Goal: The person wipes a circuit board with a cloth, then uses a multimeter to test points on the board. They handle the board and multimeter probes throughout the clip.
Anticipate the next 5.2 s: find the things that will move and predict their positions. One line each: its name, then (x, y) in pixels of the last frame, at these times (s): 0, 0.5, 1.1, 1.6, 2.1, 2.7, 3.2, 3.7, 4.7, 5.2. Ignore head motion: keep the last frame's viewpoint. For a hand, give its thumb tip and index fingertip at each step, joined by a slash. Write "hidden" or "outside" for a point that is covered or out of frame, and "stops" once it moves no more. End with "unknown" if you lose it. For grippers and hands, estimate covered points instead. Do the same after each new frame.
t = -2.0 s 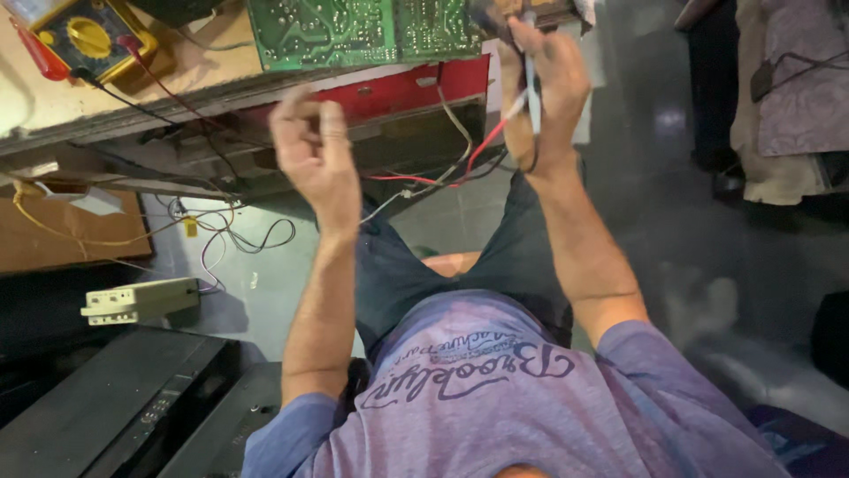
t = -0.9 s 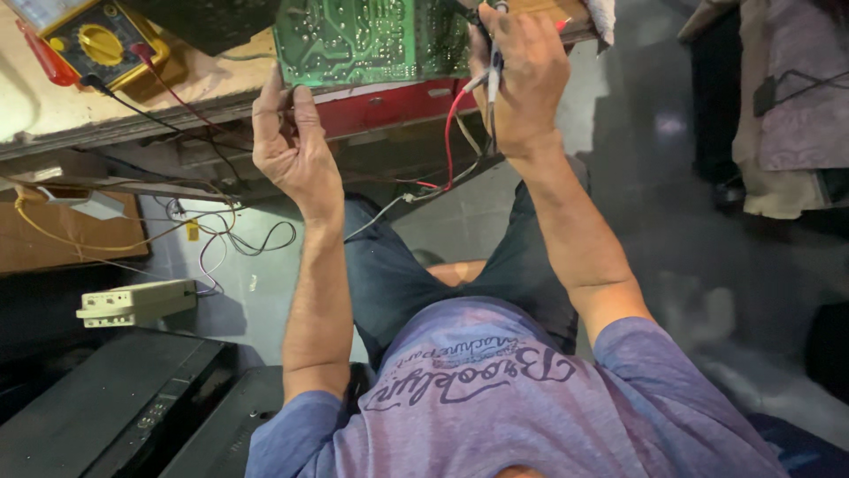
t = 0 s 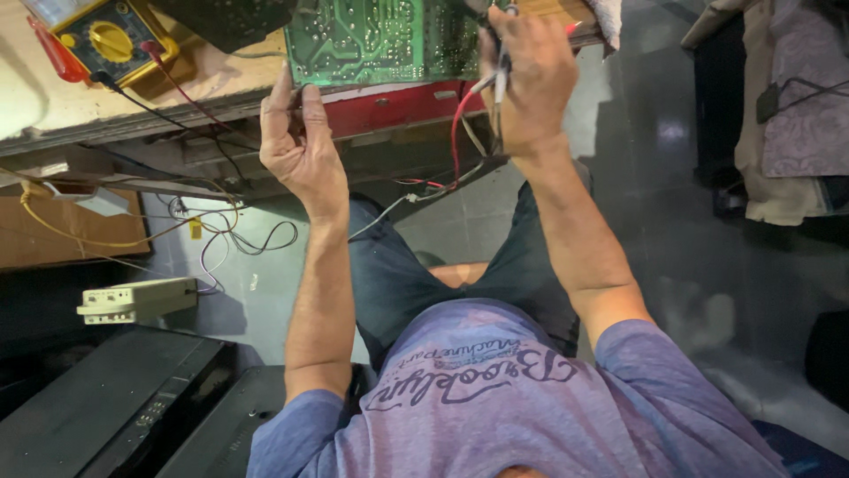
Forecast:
multimeter probes with red and black leads: (499, 73) (497, 75) (493, 80) (492, 77) (492, 134) (472, 235) (640, 261) (614, 233) (604, 269) (597, 264)
black power plug with cord: (478, 13) (476, 9) (462, 9) (446, 7) (434, 99) (421, 187) (517, 227) (190, 214) (269, 291) hidden
left hand: (312, 91)/(289, 64) (311, 91)/(288, 65) (310, 90)/(287, 64) (308, 91)/(288, 65) (306, 90)/(282, 64) (455, 208)/(461, 188) (517, 225)/(523, 210) (214, 219)/(205, 206) (296, 309)/(302, 306) (322, 280)/(318, 287)
right hand: (488, 32)/(491, 11) (480, 35)/(488, 15) (470, 40)/(475, 14) (460, 47)/(467, 22) (458, 108)/(459, 86) (447, 223)/(455, 194) (611, 241)/(628, 234) (590, 220)/(606, 216) (602, 280)/(614, 272) unknown

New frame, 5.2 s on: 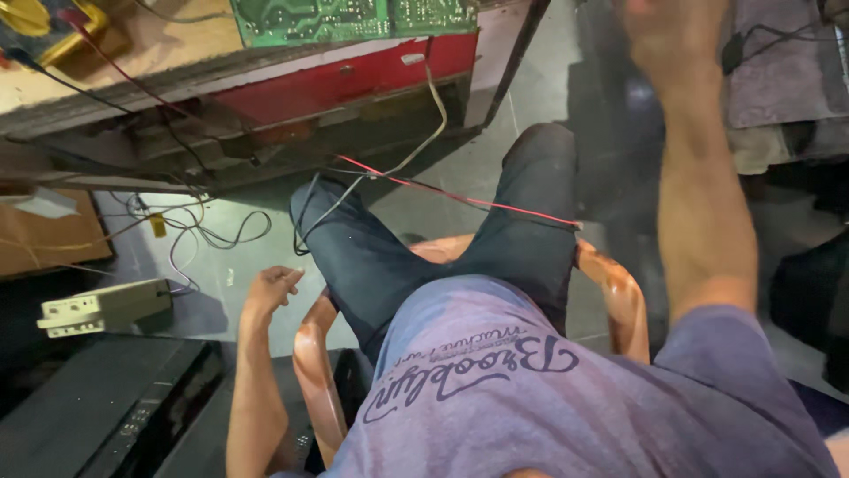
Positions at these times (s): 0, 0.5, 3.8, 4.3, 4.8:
green circuit board: (356, 16) (356, 16) outside outside outside
pale pink cloth: hidden (570, 35) hidden hidden outside
left hand: (301, 268)/(298, 275) (360, 210)/(354, 185) (243, 48)/(250, 57) (237, 50)/(242, 59) (228, 54)/(233, 65)

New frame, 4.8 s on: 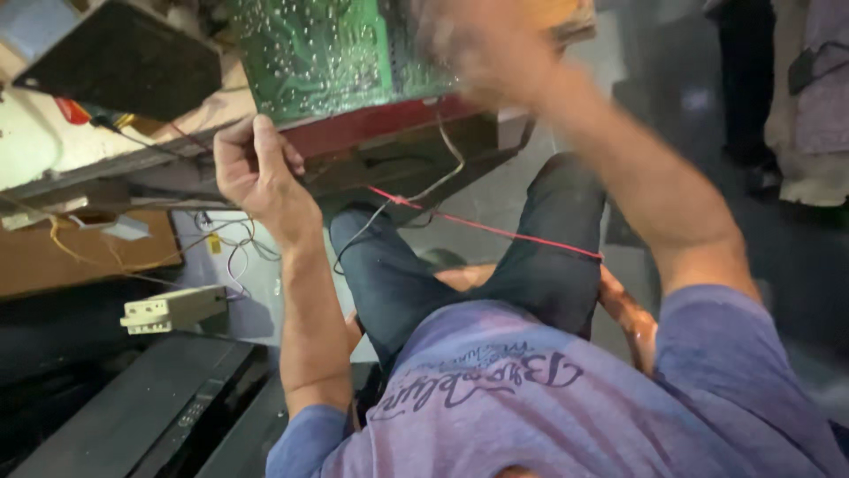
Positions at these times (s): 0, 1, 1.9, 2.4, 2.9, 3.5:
green circuit board: (352, 53) (351, 78) (399, 102) (435, 90) (457, 90) (427, 88)
pale pink cloth: (431, 33) (437, 76) (391, 103) (364, 119) (397, 134) (563, 122)
left hand: (258, 119)/(262, 127) (255, 119)/(264, 128) (265, 116)/(274, 127) (271, 111)/(277, 118) (278, 107)/(284, 122) (265, 93)/(270, 107)
right hand: (436, 60)/(435, 44) (491, 83)/(499, 73) unknown

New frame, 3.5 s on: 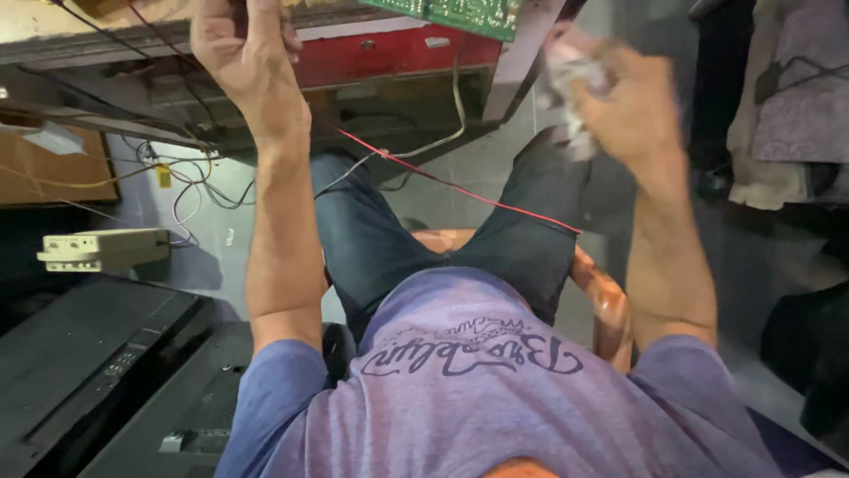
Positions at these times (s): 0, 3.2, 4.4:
left hand: outside/(263, 1) (241, 7)/outside (352, 183)/(343, 170)

